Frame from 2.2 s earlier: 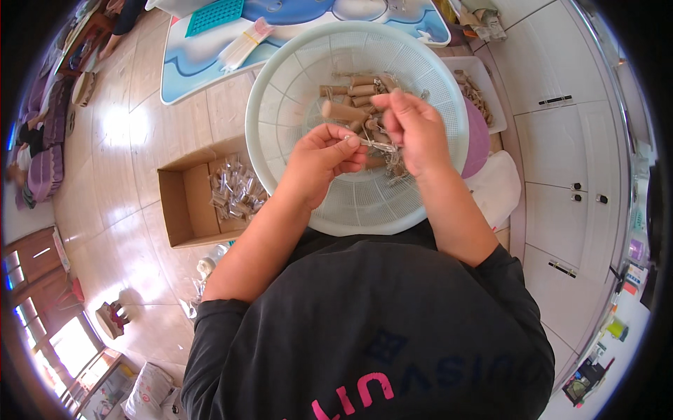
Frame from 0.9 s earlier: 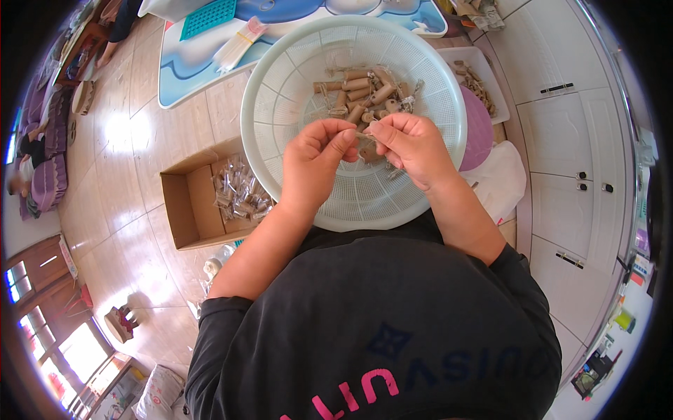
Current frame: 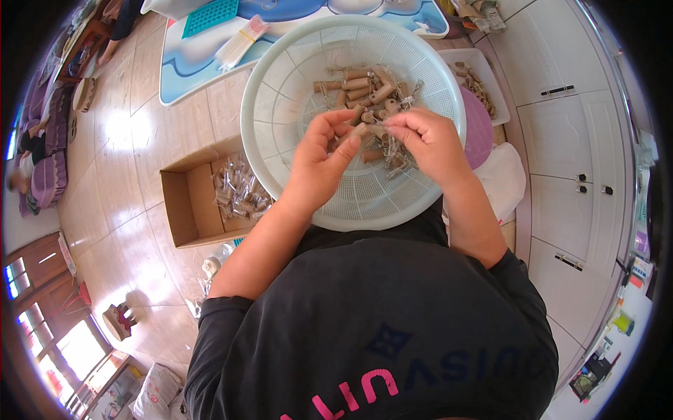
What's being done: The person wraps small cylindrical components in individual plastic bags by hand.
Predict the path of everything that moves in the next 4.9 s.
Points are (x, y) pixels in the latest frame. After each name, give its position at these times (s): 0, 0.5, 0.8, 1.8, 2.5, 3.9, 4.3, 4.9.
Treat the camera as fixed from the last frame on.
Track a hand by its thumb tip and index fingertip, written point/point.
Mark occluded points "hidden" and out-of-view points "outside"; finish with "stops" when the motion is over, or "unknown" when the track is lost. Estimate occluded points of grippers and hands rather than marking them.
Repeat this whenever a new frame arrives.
brown cylinder with string and metal clasp: (357, 131) (370, 133) (373, 131) (388, 107) (396, 109) (361, 143) (351, 148) (350, 150)
small clear plastic bag: hidden hidden hidden hidden (346, 143) (359, 156) stops
left hand: (361, 142)/(356, 121) (361, 140)/(360, 122) (357, 139)/(357, 120) (206, 59)/(204, 56) (328, 133)/(324, 138) (358, 143)/(365, 144) (352, 142)/(359, 143) (353, 153)/(360, 148)
right hand: (397, 125)/(394, 119) (383, 140)/(380, 125) (385, 135)/(382, 123) (407, 115)/(401, 119) (408, 123)/(416, 107) (380, 142)/(374, 131) (378, 154)/(374, 144) (377, 146)/(371, 137)

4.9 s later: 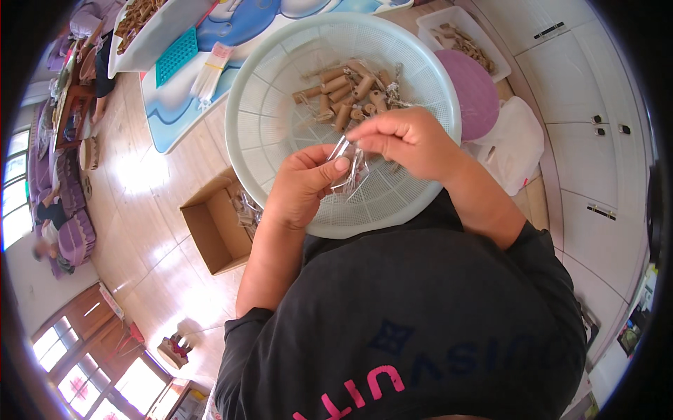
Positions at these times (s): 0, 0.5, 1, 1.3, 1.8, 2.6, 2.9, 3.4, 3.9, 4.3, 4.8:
brown cylinder with string and metal clasp: (341, 157) (335, 151) (329, 164) (341, 169) (347, 170) (343, 162) (348, 164) (353, 162) (205, 180) hidden hidden
small clear plastic bag: (349, 165) (350, 150) (335, 160) (343, 166) (349, 170) (344, 155) (348, 156) (350, 155) (203, 179) hidden hidden
left hand: (343, 160)/(352, 151) (338, 152)/(340, 137) (322, 141)/(330, 136) (326, 141)/(333, 135) (331, 142)/(338, 132) (320, 141)/(325, 133) (319, 141)/(326, 134) (317, 143)/(325, 140) (183, 182)/(170, 174) (215, 189)/(208, 184) (349, 133)/(340, 104)
right hand: (367, 146)/(358, 139) (375, 141)/(374, 148) (345, 149)/(335, 138) (358, 144)/(350, 140) (332, 143)/(333, 129) (404, 68)/(393, 75) (359, 132)/(357, 132) (365, 128)/(361, 132) (402, 91)/(398, 95) (364, 121)/(374, 114) (369, 108)/(363, 121)

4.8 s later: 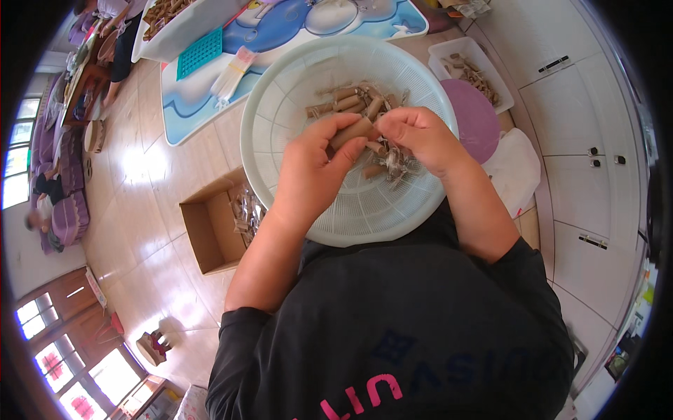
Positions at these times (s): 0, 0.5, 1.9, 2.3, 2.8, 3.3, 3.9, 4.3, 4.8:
brown cylinder with string and metal clasp: (351, 132) (346, 131) (363, 140) (369, 137) (371, 133) (357, 145) (358, 145) (363, 137) (378, 120)
small clear plastic bag: hidden hidden hidden hidden hidden hidden (221, 92) (211, 109) (347, 157)
left hand: (359, 146)/(353, 119) (348, 133)/(346, 122) (342, 132)/(350, 140) (359, 147)/(357, 131) (291, 116)/(274, 100) (223, 84)/(215, 82) (209, 99)/(209, 89) (196, 112)/(197, 105) (329, 155)/(327, 160)
right hand: (379, 126)/(372, 138) (397, 124)/(394, 127) (378, 140)/(371, 127) (384, 137)/(379, 134) (388, 133)/(384, 132) (375, 141)/(370, 139) (374, 140)/(370, 138) (381, 136)/(377, 133) (392, 131)/(399, 112)

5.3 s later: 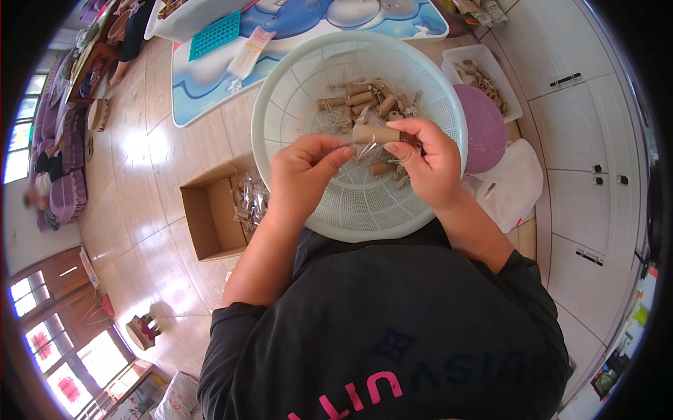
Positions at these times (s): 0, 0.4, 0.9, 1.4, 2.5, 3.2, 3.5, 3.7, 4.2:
brown cylinder with string and metal clasp: (375, 134) (374, 151) (352, 152) (361, 162) (358, 160) (363, 164) (358, 164) (360, 163) (278, 133)
small clear plastic bag: (363, 149) (363, 160) (358, 151) (368, 159) (363, 153) (365, 161) (364, 158) (363, 158) (281, 131)
left hand: (348, 151)/(345, 146) (369, 161)/(370, 151) (354, 145)/(359, 136) (355, 140)/(362, 133) (343, 139)/(350, 130) (338, 142)/(347, 138) (336, 145)/(347, 141) (336, 146)/(347, 140) (245, 130)/(258, 127)
right hand: (391, 143)/(395, 125) (390, 153)/(386, 139) (381, 155)/(375, 148) (391, 129)/(389, 127) (398, 120)/(390, 125) (386, 136)/(383, 138) (391, 128)/(383, 134) (380, 131)/(375, 137) (398, 118)/(398, 122)

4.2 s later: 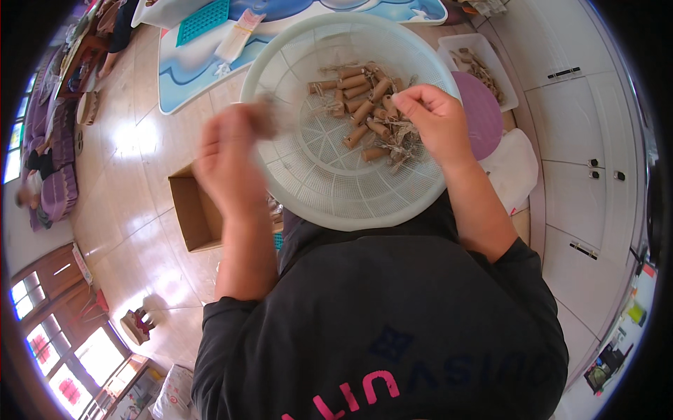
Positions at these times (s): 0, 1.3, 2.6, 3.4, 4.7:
left hand: (227, 117)/(241, 114) (326, 96)/(329, 85) (373, 83)/(377, 80) (353, 86)/(366, 90) (393, 123)/(389, 92)
right hand: (391, 102)/(391, 107) (388, 90)/(392, 89) (461, 119)/(467, 97) (394, 104)/(391, 104) (401, 99)/(397, 91)

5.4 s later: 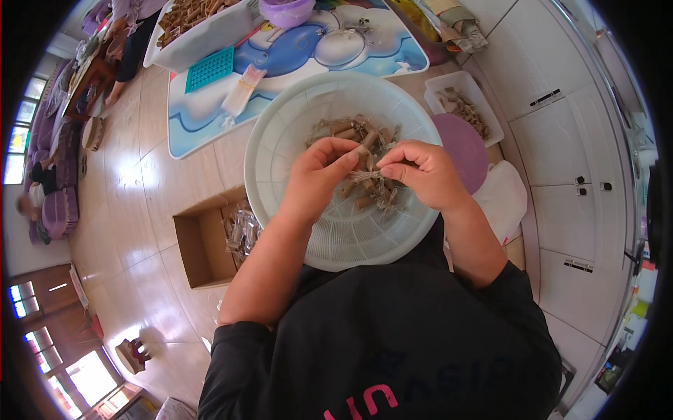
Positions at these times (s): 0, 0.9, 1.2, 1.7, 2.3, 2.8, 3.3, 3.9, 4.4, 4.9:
brown cylinder with string and metal clasp: (363, 160) (377, 161) (382, 164) (379, 165) (391, 142) (385, 160) (369, 181) (360, 198) (351, 199) (358, 202)
small clear plastic bag: hidden hidden hidden hidden (299, 167) (351, 182) (363, 186) (366, 195) (358, 198) (362, 201)
left hand: (354, 155)/(358, 150) (361, 164)/(368, 148) (367, 168)/(370, 151) (221, 115)/(208, 117) (275, 162)/(274, 166) (331, 186)/(327, 188) (368, 197)/(368, 184) (360, 179)/(364, 172) (349, 169)/(356, 170) (355, 176)/(361, 171)
right hand: (386, 172)/(382, 163) (387, 169)/(387, 148) (390, 171)/(391, 151) (386, 169)/(385, 157) (399, 151)/(400, 130) (399, 168)/(399, 146) (387, 183)/(380, 167) (378, 185)/(372, 177) (376, 184)/(373, 178) (364, 170)/(363, 164)

